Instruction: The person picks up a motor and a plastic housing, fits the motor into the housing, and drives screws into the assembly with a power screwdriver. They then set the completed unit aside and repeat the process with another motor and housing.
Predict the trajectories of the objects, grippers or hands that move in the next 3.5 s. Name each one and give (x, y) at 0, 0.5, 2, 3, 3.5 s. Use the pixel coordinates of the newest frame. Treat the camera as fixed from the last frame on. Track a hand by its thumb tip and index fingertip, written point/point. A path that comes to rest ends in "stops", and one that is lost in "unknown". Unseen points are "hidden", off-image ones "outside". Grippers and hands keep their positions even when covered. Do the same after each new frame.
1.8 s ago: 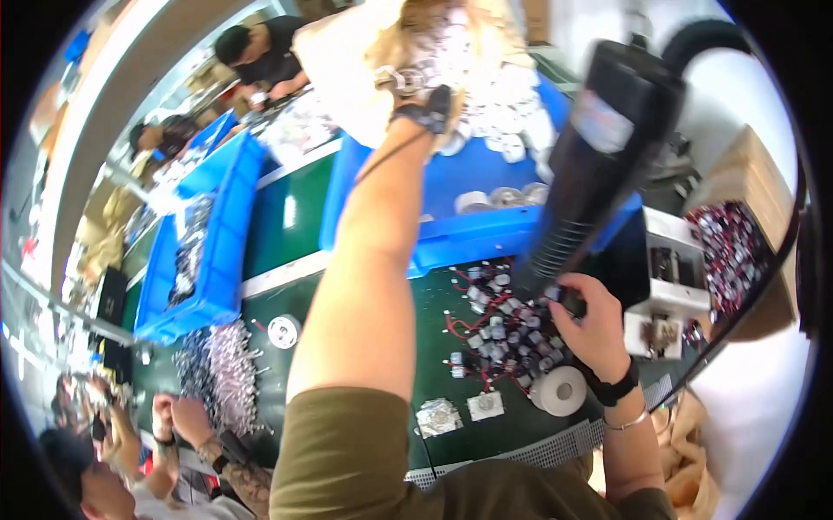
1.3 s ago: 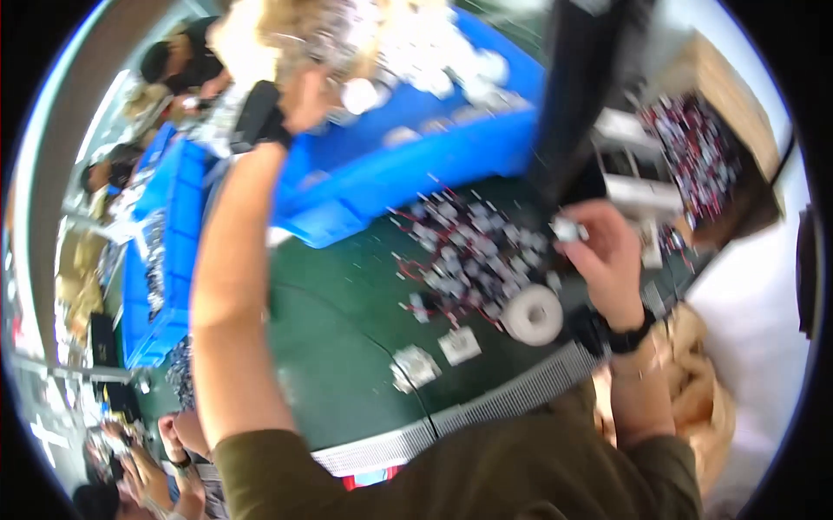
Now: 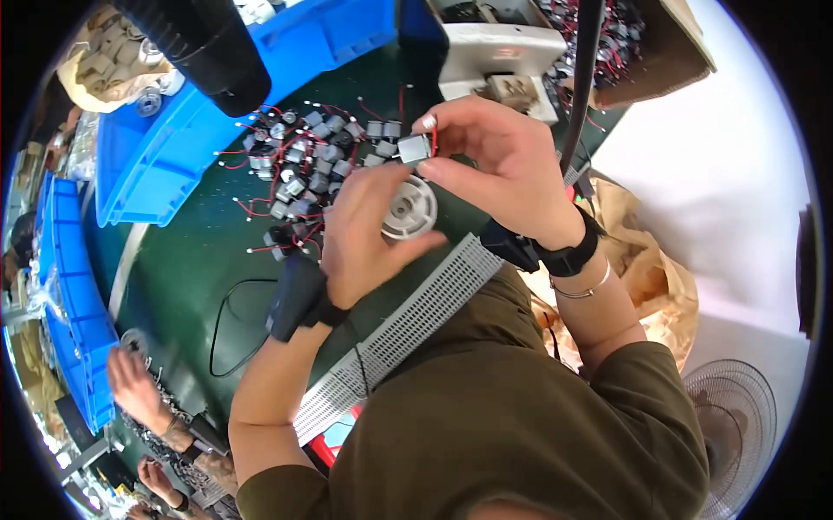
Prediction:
black power screwdriver: (198, 36) (198, 36) (605, 69) (590, 92) (487, 86)
small motor with red wires: (415, 148) (413, 195) (396, 210) (403, 209) (406, 209)
left hand: (431, 242)/(407, 166) (412, 240)/(396, 161) (395, 238)/(390, 208) (410, 238)/(400, 207) (419, 237)/(405, 209)
right hand: (430, 171)/(419, 127) (433, 205)/(415, 180) (613, 11)/outside (659, 13)/outside (401, 21)/outside

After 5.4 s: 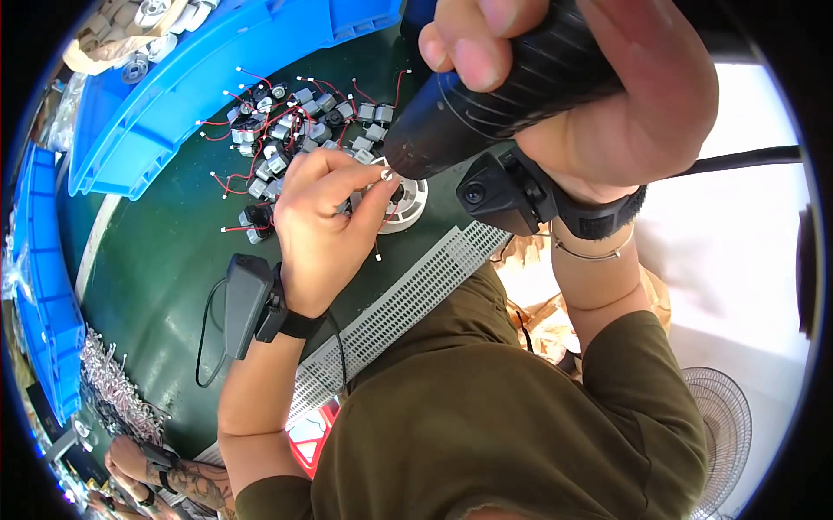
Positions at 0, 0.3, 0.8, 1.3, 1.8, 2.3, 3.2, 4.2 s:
black power screwdriver: (534, 75) (526, 74) (514, 72) (520, 77) (527, 80) (492, 80) hidden hidden
round white plastic housing: (394, 199) (392, 193) (392, 193) (392, 193) (392, 194) (399, 197) (106, 299) hidden
left hand: (388, 186)/(379, 172) (355, 197)/(350, 156) (322, 194)/(325, 170) (330, 202)/(337, 182) (341, 226)/(354, 197) (399, 239)/(387, 203) (89, 239)/(62, 231) (234, 163)/(237, 106)

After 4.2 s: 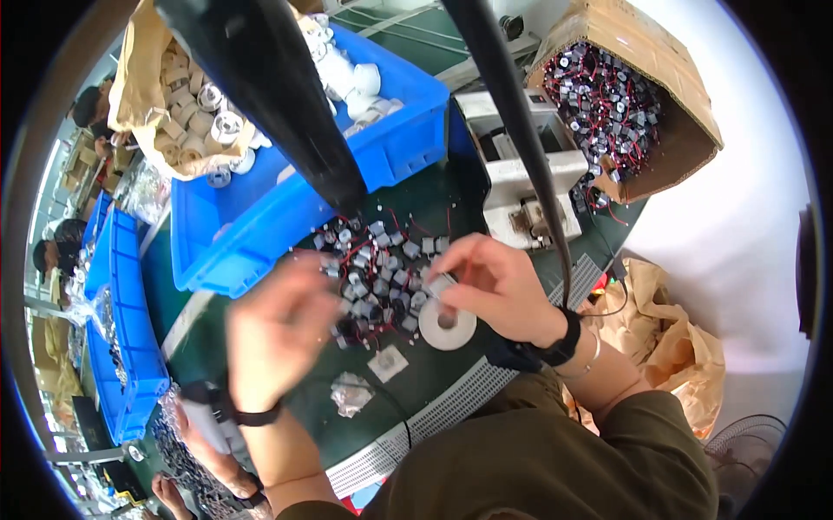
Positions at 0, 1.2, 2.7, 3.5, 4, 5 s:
black power screwdriver: (260, 71) (260, 71) (502, 172) (592, 209) (595, 212) (497, 262)
round white plastic housing: (306, 305) (447, 325) (444, 318) (443, 321) (446, 320) (452, 317)
small motor with red wires: (441, 286) (468, 313) (442, 320) (439, 322) (443, 320) (451, 317)
left hand: (329, 302)/(327, 259) (446, 342)/(451, 297) (445, 340)/(443, 319) (439, 344)/(438, 321) unknown
right hand: (440, 305)/(435, 279) (485, 321)/(470, 298) (571, 55)/outside (603, 176)/(612, 130) (610, 181)/(614, 131) (468, 238)/(422, 157)

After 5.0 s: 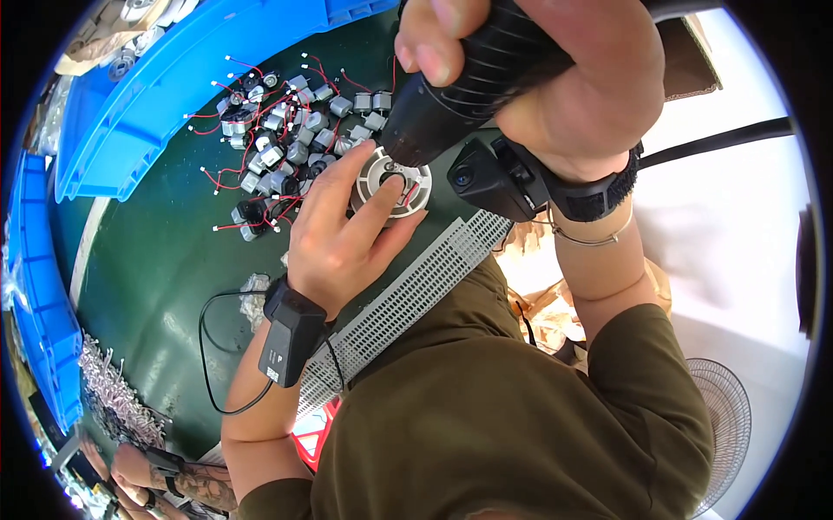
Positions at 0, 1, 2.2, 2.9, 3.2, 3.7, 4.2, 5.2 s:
black power screwdriver: (501, 58) (494, 39) outside outside outside outside outside (572, 68)
round white plastic housing: hidden hidden outside (320, 193) (385, 188) (383, 187) (394, 188) (365, 197)
small motor with red wires: hidden hidden (334, 68) (413, 88) (414, 163) (396, 185) (401, 187) (377, 191)
left hand: (404, 216)/(394, 181) (408, 218)/(397, 185) outside (325, 231)/(292, 135) (398, 215)/(384, 149) (401, 227)/(359, 158) (396, 218)/(405, 181) (374, 226)/(378, 187)
right hand: outside outside (337, 60)/(345, 71) (412, 117)/(393, 83) (427, 178)/(409, 141) (402, 197)/(394, 173) unknown

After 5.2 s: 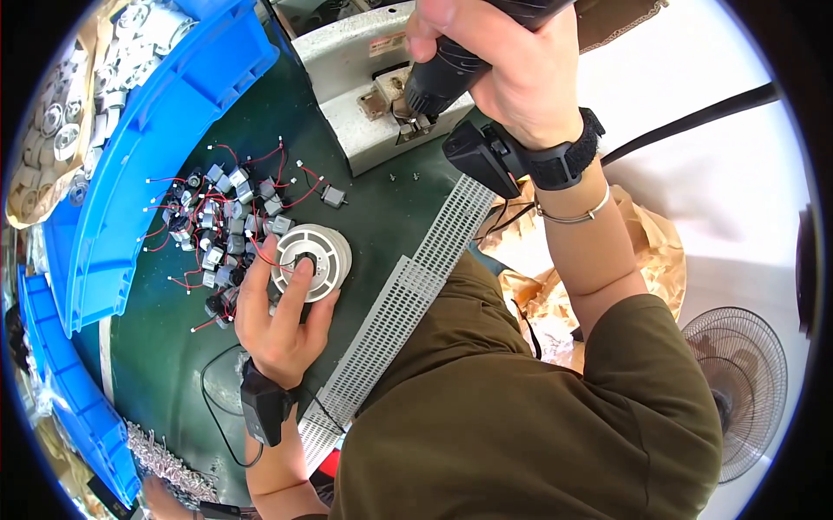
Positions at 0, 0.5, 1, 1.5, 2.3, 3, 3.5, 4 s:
black power screwdriver: (469, 49) (432, 127) (364, 104) (331, 114) (201, 42) (180, 77) stops
round white plastic housing: (308, 261) (307, 261) (318, 252) (324, 249) (120, 361) (140, 376) stops
small motor with red wires: (305, 264) (315, 252) (326, 242) (331, 242) (130, 346) (133, 361) (138, 377) (138, 377)
round white plastic housing: hidden hidden hidden hidden hidden hidden (227, 290) (313, 256)
small motor with red wires: hidden hidden hidden hidden hidden (193, 164) (271, 191) (311, 231)
left hand: (322, 288)/(305, 259) (330, 282)/(306, 259) (336, 275)/(313, 256) (341, 278)/(317, 256) (125, 347)/(111, 346) (65, 139)/(53, 127) (223, 316)/(189, 247) (337, 278)/(286, 255)
right hand: (418, 15)/outside (278, 121)/(264, 66) (209, 216)/(177, 38) (230, 236)/(221, 213) (169, 125)/(169, 94) (209, 176)/(197, 163) (287, 211)/(276, 166) (333, 244)/(302, 214)

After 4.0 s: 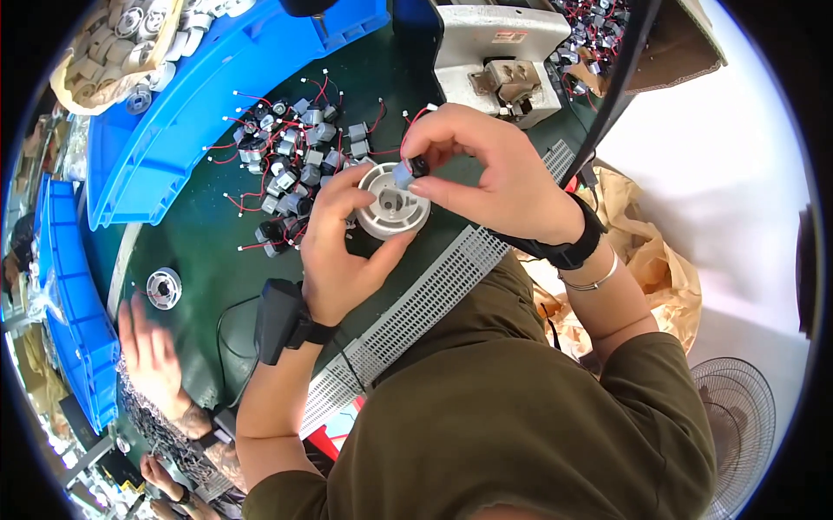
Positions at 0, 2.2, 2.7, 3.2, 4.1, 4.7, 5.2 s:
black power screwdriver: (307, 6) (564, 61) (563, 62) (568, 63) (548, 58) (527, 91) (500, 75)
small motor with red wires: (409, 172) (379, 207) (378, 208) (378, 207) (378, 208) (388, 200) (401, 197)
left hand: (405, 231)/(369, 193) (391, 241)/(375, 205) (392, 240)/(376, 204) (392, 240)/(376, 204) (392, 238)/(376, 203) (405, 233)/(391, 202) (411, 234)/(396, 203)
right hand: (423, 190)/(407, 153) (564, 3)/outside (568, 3)/outside (579, 14)/outside outside (455, 48)/outside (338, 96)/outside

